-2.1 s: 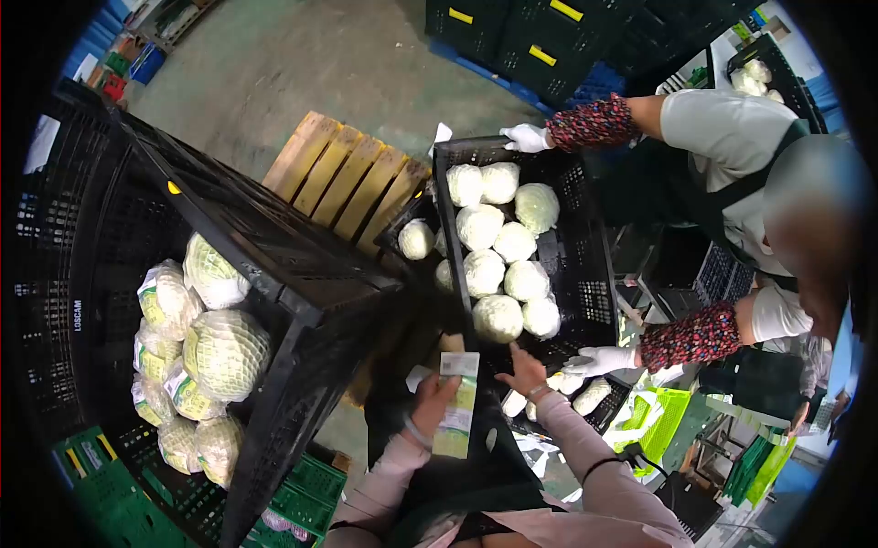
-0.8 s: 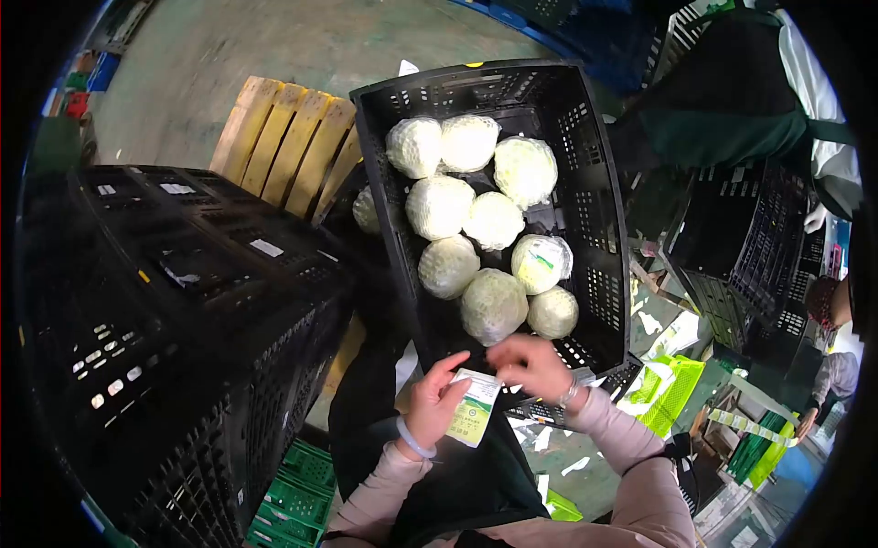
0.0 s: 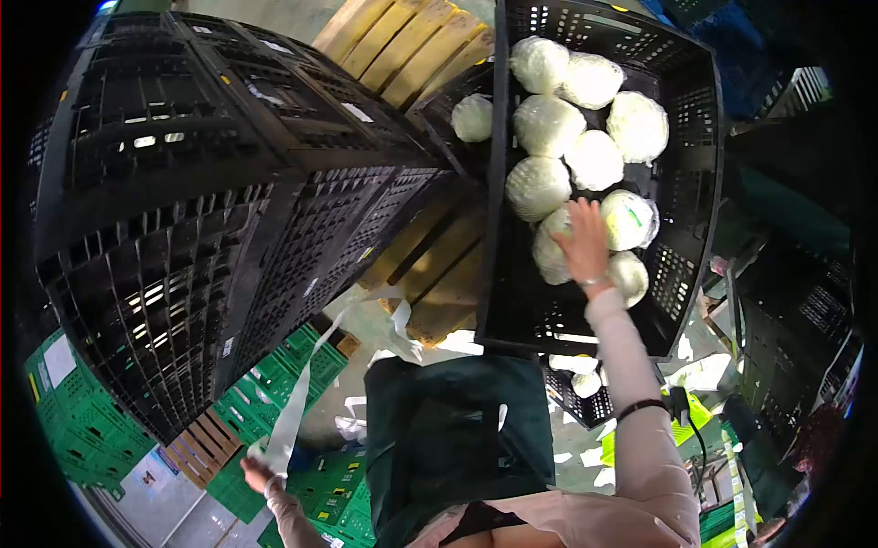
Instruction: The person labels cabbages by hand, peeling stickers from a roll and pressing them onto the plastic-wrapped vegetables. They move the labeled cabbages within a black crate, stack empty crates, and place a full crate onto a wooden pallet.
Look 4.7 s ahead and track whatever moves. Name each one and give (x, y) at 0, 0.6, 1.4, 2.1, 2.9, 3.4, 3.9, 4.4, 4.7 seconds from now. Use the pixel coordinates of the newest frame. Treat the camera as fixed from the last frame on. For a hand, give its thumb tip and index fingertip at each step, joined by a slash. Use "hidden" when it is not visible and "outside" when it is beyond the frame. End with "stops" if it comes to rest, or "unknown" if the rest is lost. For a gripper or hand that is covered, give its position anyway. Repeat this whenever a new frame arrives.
short strip of sticker labels: (285, 425) (355, 309) (355, 309) (355, 309) (355, 309) (355, 309) (355, 309) hidden hidden
long strip of sticker labels: hidden (500, 417) (520, 371) (424, 475) (348, 413) (369, 461) (475, 420) (436, 361) (436, 358)
green and white sticker: (558, 244) (575, 238) stops
green and white sticker: hidden hidden hidden hidden hidden hidden hidden (625, 180) (536, 186)
left hand: (250, 457)/(253, 457) (342, 401)/(339, 386) (425, 418)/(429, 413) (417, 491)/(437, 473) (337, 450)/(347, 452) (335, 478)/(325, 461) (473, 422)/(482, 413) (416, 380)/(423, 346) (424, 377)/(425, 348)
right hand: (553, 233)/(574, 207) (504, 452)/(510, 444) (520, 380)/(528, 371) (435, 497)/(432, 493) (342, 450)/(365, 438) (350, 484)/(346, 472) (492, 434)/(498, 430) (632, 207)/(636, 208) (523, 213)/(529, 204)

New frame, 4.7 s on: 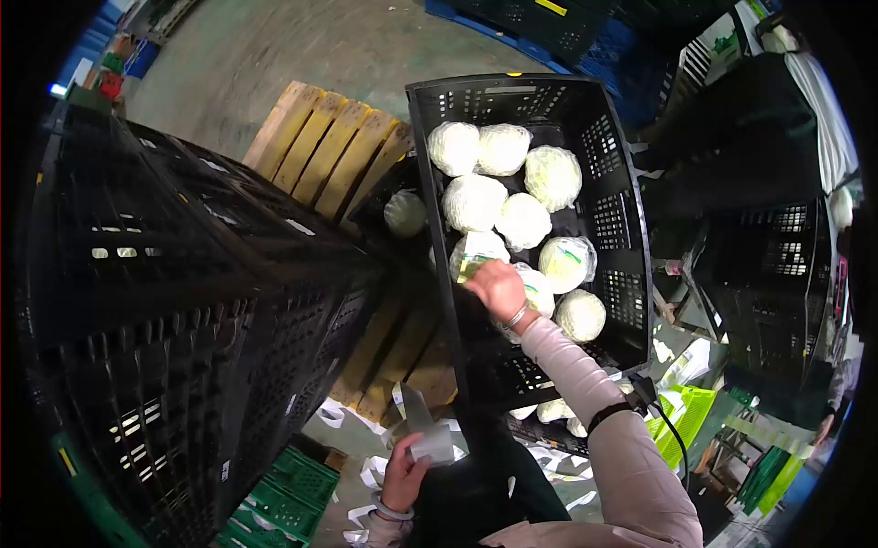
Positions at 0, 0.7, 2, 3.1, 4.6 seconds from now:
long strip of sticker labels: (432, 441) (505, 429) (548, 381) (487, 295) (447, 276)
left hand: (427, 460)/(419, 435) (492, 414)/(492, 417) (548, 365)/(525, 296) (491, 279)/(490, 276) (439, 268)/(441, 262)
right hand: (471, 288)/(474, 278) (513, 421)/(527, 409) (585, 327)/(594, 325) (536, 171)/(538, 174) (445, 241)/(458, 233)

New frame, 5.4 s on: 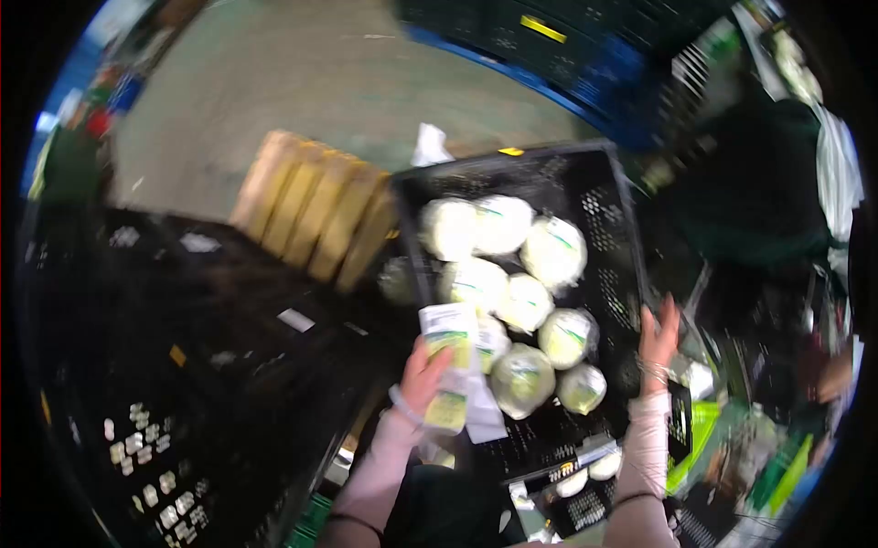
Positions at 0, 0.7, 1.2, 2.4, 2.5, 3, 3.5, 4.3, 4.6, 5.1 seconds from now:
black plastic crate of cabbages: (524, 304) (793, 399) hidden hidden hidden hidden hidden hidden hidden hidden
long strip of sticker labels: (453, 359) hidden hidden hidden hidden hidden outside (523, 435) (499, 397) (489, 388)

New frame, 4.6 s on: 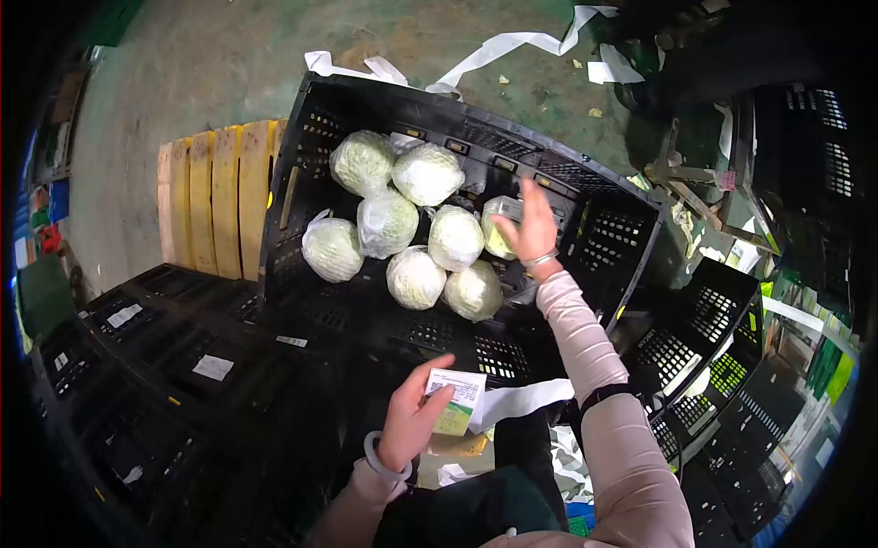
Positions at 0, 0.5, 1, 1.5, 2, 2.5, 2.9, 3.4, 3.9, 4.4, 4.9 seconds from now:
long strip of sticker labels: (456, 401) (433, 395) (386, 362) (408, 381) (376, 361) (362, 347) (360, 358) (365, 369) (358, 393) (392, 404) (339, 387)
green and white sticker: hidden (446, 313) (447, 238) stops
green and white sticker: hidden hidden hidden (417, 341) (410, 173) (420, 172) (428, 172) stops
green and white sticker: hidden hidden hidden hidden hidden (334, 197) (349, 163) (360, 162) stops
green and white sticker: hidden hidden hidden hidden hidden hidden hidden (382, 299) (372, 230) (378, 225) (378, 225)
left hand: (452, 389)/(458, 365) (438, 386)/(439, 373) (382, 368)/(374, 337) (409, 383)/(391, 343) (364, 342)/(370, 322) (357, 345)/(361, 328) (352, 347)/(358, 324) (357, 348)/(358, 335) (349, 374)/(358, 362) (381, 409)/(386, 388) (346, 381)/(348, 356)
right hand: (493, 217)/(526, 177) (448, 289)/(460, 282) (416, 282)/(423, 230) (401, 323)/(400, 315) (381, 182)/(387, 140) (312, 177)/(326, 171) (323, 169)/(334, 132) (351, 272)/(368, 266) (356, 253)/(344, 216) (309, 250)/(316, 230) (343, 414)/(333, 377)

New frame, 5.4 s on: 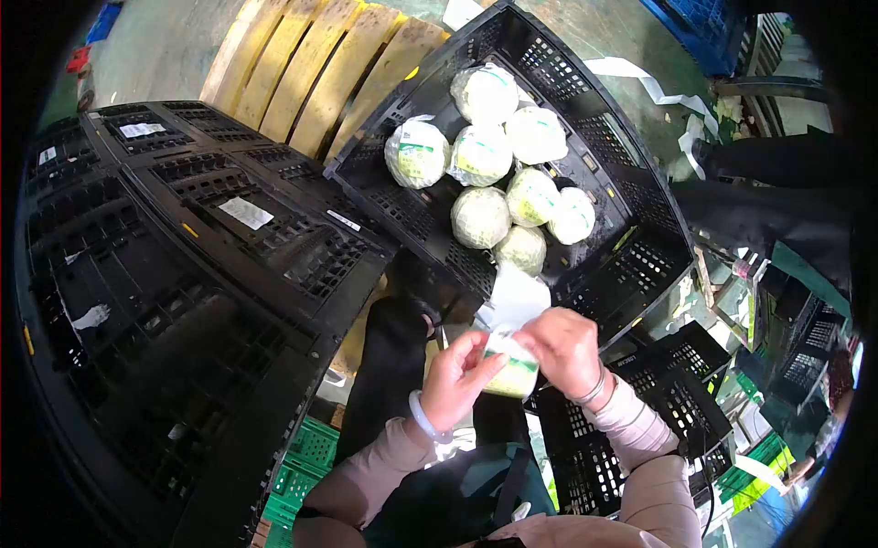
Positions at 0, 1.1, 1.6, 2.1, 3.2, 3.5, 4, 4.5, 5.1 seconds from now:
black plastic crate of cabbages: (514, 175) (514, 175) (514, 175) (525, 196) hidden hidden hidden hidden hidden
long strip of sticker labels: (510, 359) (474, 347) (473, 444) (435, 188) hidden hidden hidden hidden outside
left hand: (500, 357)/(502, 341) (467, 335)/(474, 336) (468, 483)/(482, 475) (418, 92)/(397, 75) unknown
right hand: (524, 334)/(533, 332) (504, 262)/(494, 239) (527, 253)/(545, 236) (622, 300)/(656, 289) unknown

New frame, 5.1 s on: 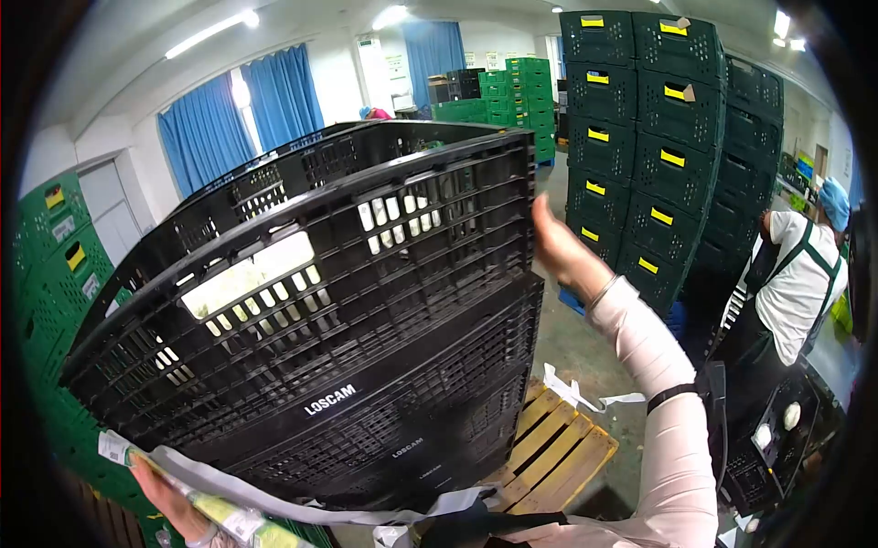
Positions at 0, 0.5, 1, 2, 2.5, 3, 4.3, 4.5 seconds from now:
black plastic crate of cabbages: (316, 281) (395, 286) hidden hidden hidden hidden hidden hidden
long strip of sticker labels: (219, 500) (363, 540) (692, 546) (679, 539) outside (667, 545) (640, 538) (643, 542)
left hand: (133, 458)/(129, 438) outside/(233, 516) (688, 542)/(688, 540) (683, 533)/(681, 534) outside (663, 543)/(660, 543) (634, 543)/(640, 543) (647, 541)/(650, 537)
right hand: (539, 190)/(503, 196) (586, 311)/(573, 279) (704, 545)/outside outside outside (679, 542)/(677, 545) outside outside

